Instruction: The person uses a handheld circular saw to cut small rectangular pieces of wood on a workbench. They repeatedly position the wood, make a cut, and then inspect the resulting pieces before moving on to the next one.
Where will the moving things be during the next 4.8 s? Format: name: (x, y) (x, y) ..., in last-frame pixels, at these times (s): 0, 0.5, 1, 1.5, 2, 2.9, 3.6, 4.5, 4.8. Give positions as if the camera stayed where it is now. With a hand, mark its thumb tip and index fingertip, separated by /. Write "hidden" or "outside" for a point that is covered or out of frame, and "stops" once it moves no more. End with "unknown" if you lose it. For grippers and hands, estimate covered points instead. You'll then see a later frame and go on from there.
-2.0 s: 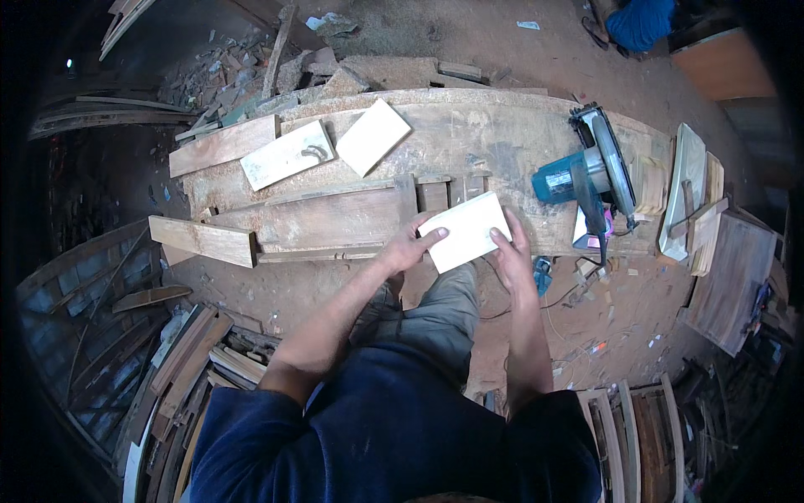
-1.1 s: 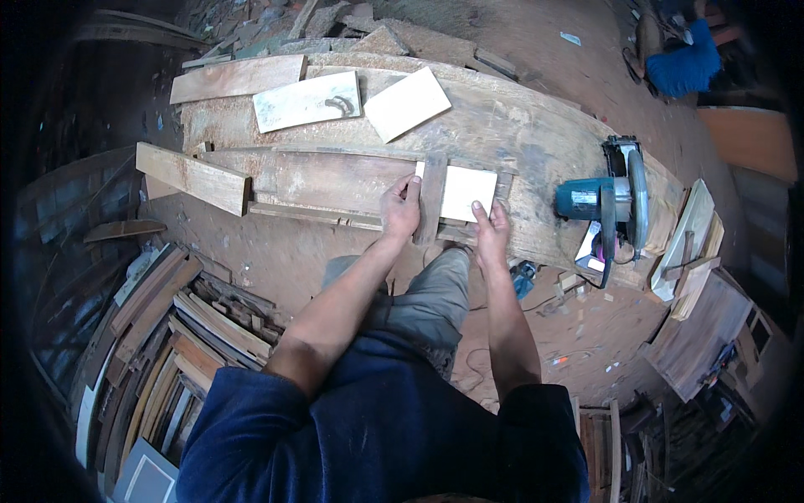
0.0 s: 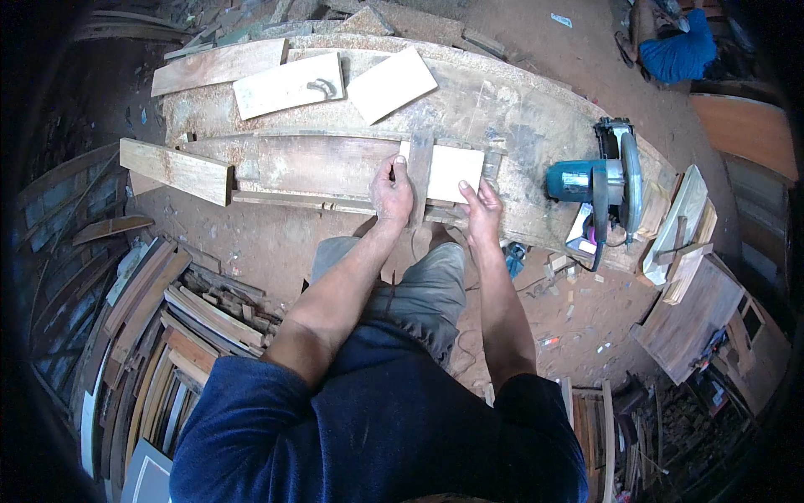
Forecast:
pale rectangular wood block: (443, 172) (442, 173) (438, 170) (437, 167) (435, 158) (440, 149) (441, 146) (399, 147) (402, 147)
teal circular saw: (598, 182) (598, 182) (598, 182) (595, 180) (572, 275) (467, 262) (468, 252) (469, 238) (471, 236)
left hand: (399, 160)/(402, 157) (399, 161)/(402, 159) (397, 153)/(396, 158) (398, 150)/(396, 154) (398, 142)/(395, 149) (399, 144)/(397, 145) (398, 147)/(398, 145) (398, 153)/(397, 150) (399, 155)/(397, 152)
right hand: (463, 185)/(470, 173) (462, 185)/(468, 174) (533, 199)/(562, 187) (583, 206)/(596, 197) (587, 309)/(595, 296) (479, 296)/(486, 285) (482, 289)/(491, 275) (487, 278)/(492, 270) (488, 275)/(495, 265)

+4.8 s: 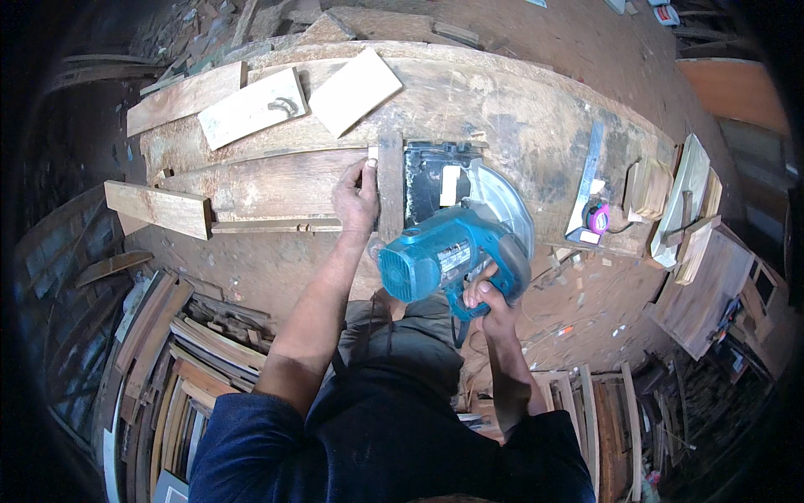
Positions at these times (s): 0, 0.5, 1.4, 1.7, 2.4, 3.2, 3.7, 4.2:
pale rectangular wood block: (373, 156) (375, 157) (373, 159) (371, 159) (350, 171) (329, 184) (271, 168) (341, 275)
teal circular saw: (457, 243) (458, 233) (460, 216) (458, 204) (486, 149) (561, 141) (566, 152) (566, 152)
small wood offcut: hidden hidden hidden hidden hidden (467, 176) (459, 164) (547, 276)
left hand: (371, 164)/(370, 162) (372, 165)/(371, 163) (370, 168)/(370, 166) (369, 168)/(371, 167) (349, 171)/(352, 169) (293, 182)/(296, 181) (232, 172)/(238, 158) (351, 272)/(349, 251)
right hand: (480, 285)/(486, 273) (492, 276)/(489, 270) (495, 259)/(490, 256) (494, 251)/(491, 242) (469, 174)/(464, 162) (507, 179)/(528, 160) (438, 192)/(454, 179) (547, 289)/(546, 285)

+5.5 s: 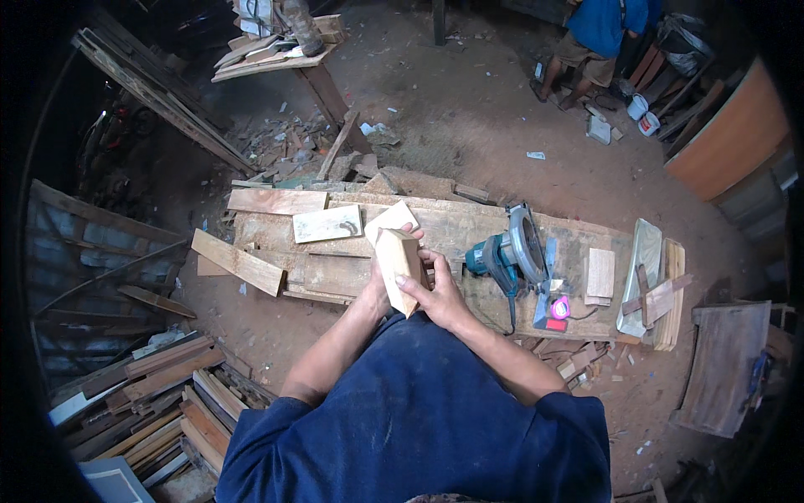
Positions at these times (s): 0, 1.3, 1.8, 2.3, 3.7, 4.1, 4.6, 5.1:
pale rectangular wood block: (400, 269) (391, 263) (394, 289) (424, 286) (599, 267) stops
pale wood block with a grey stain: (389, 220) (389, 220) (389, 220) (389, 220) (389, 220) (404, 222) (370, 248) (366, 264)
left hand: (385, 231)/(412, 225) (383, 234)/(413, 236) (390, 291)/(404, 224) (414, 285)/(412, 228) (384, 248)/(373, 241) (402, 247)/(391, 212) (371, 218)/(387, 244) (348, 229)/(372, 257)
right hand: (401, 276)/(422, 252) (393, 318)/(400, 222) (398, 321)/(401, 259) (405, 316)/(412, 238) (588, 308)/(592, 314) (522, 371)/(532, 374) (406, 254)/(432, 243) (393, 269)/(408, 262)

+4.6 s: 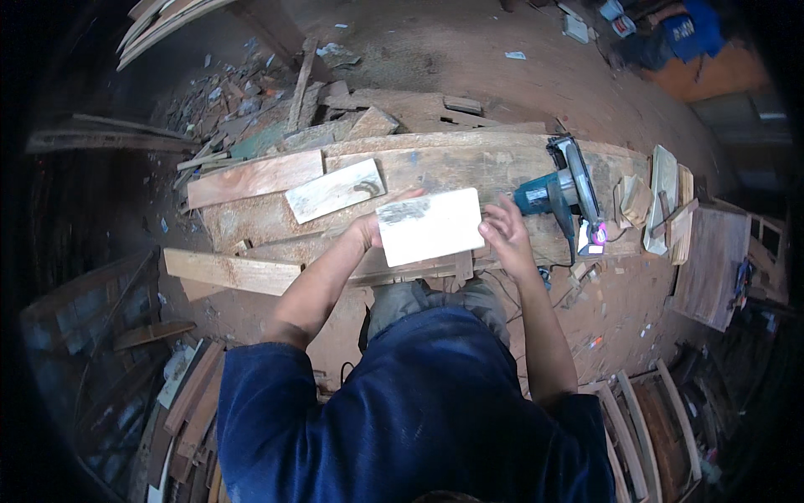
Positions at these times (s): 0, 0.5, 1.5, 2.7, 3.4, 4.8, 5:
pale wood block with a grey stain: (430, 226) (434, 250) (439, 254) (496, 252) (463, 251) (490, 233) (489, 232)
left hand: (415, 185)/(441, 212) (393, 210)/(428, 233) (416, 252)/(421, 247) (457, 259)/(459, 253) (450, 279)/(442, 271) (469, 234)/(443, 227) (472, 233)/(441, 227)
right hand: (483, 227)/(498, 203) (469, 248)/(475, 230) (471, 251)/(473, 237) (522, 252)/(523, 237) (473, 266)/(473, 247) (500, 226)/(497, 220) (496, 227)/(493, 223)

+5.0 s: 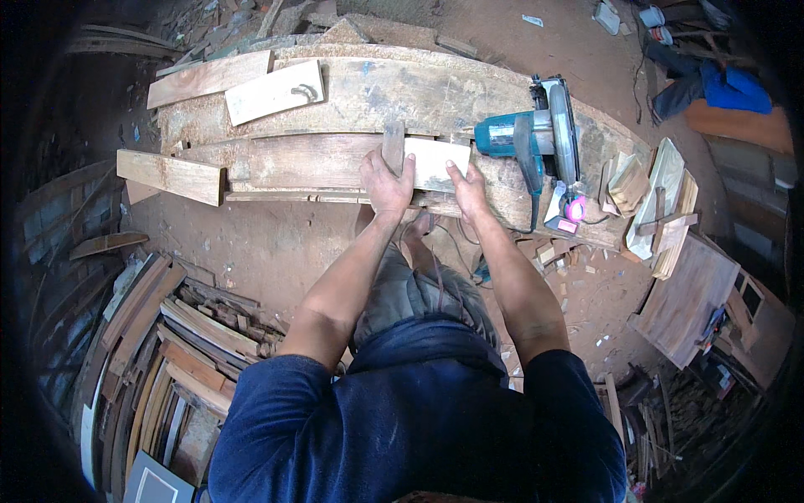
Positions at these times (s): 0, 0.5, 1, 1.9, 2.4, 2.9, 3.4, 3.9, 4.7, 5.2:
pale wood block with a grey stain: (435, 165) (416, 159) (418, 157) (417, 166) (416, 164) (462, 180) (439, 212) (349, 169) (425, 160) (412, 159)
left hand: (412, 160)/(378, 147) (410, 155)/(365, 143) (410, 155)/(364, 142) (408, 161)/(369, 144) (406, 161)/(367, 145) (406, 162)/(378, 158) (391, 167)/(386, 168) (318, 171)/(315, 159) (382, 163)/(382, 150) (378, 173)/(364, 147)
right hand: (447, 163)/(446, 160) (434, 156)/(436, 155) (436, 155)/(436, 155) (436, 166)/(438, 161) (431, 157)/(430, 156) (480, 178)/(478, 172) (457, 248)/(456, 225) (427, 222)/(430, 197) (449, 169)/(466, 160) (435, 167)/(449, 156)

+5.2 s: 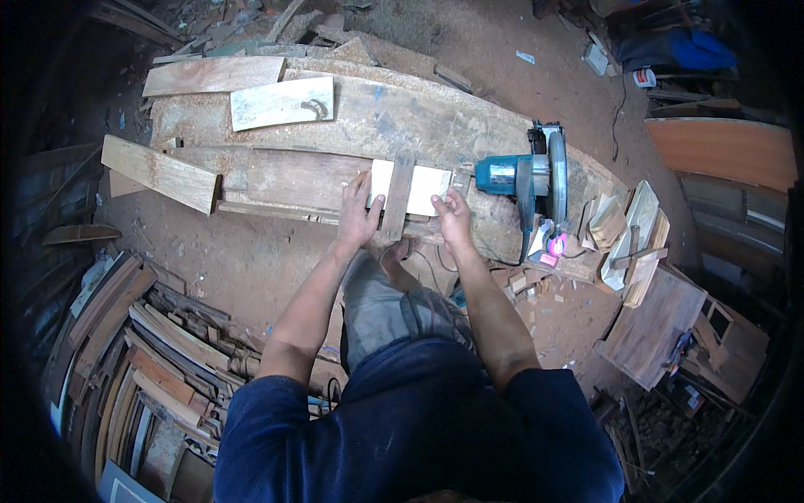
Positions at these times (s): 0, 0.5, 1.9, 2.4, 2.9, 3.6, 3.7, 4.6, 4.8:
teal circular saw: (525, 175) (525, 175) (525, 175) (525, 174) (527, 232) (440, 272) (440, 269) stops
left hand: (381, 199)/(369, 172) (382, 198)/(375, 174) (380, 193)/(377, 171) (416, 193)/(371, 168) (410, 189)/(371, 165) (378, 170)/(373, 163) (379, 170)/(374, 163) (414, 187)/(373, 167) (414, 185)/(377, 165)
right hand: (433, 198)/(445, 188) (441, 200)/(445, 192) (449, 202)/(463, 187) (508, 192)/(530, 177) (542, 255)/(549, 239) (455, 304)/(459, 288) stops

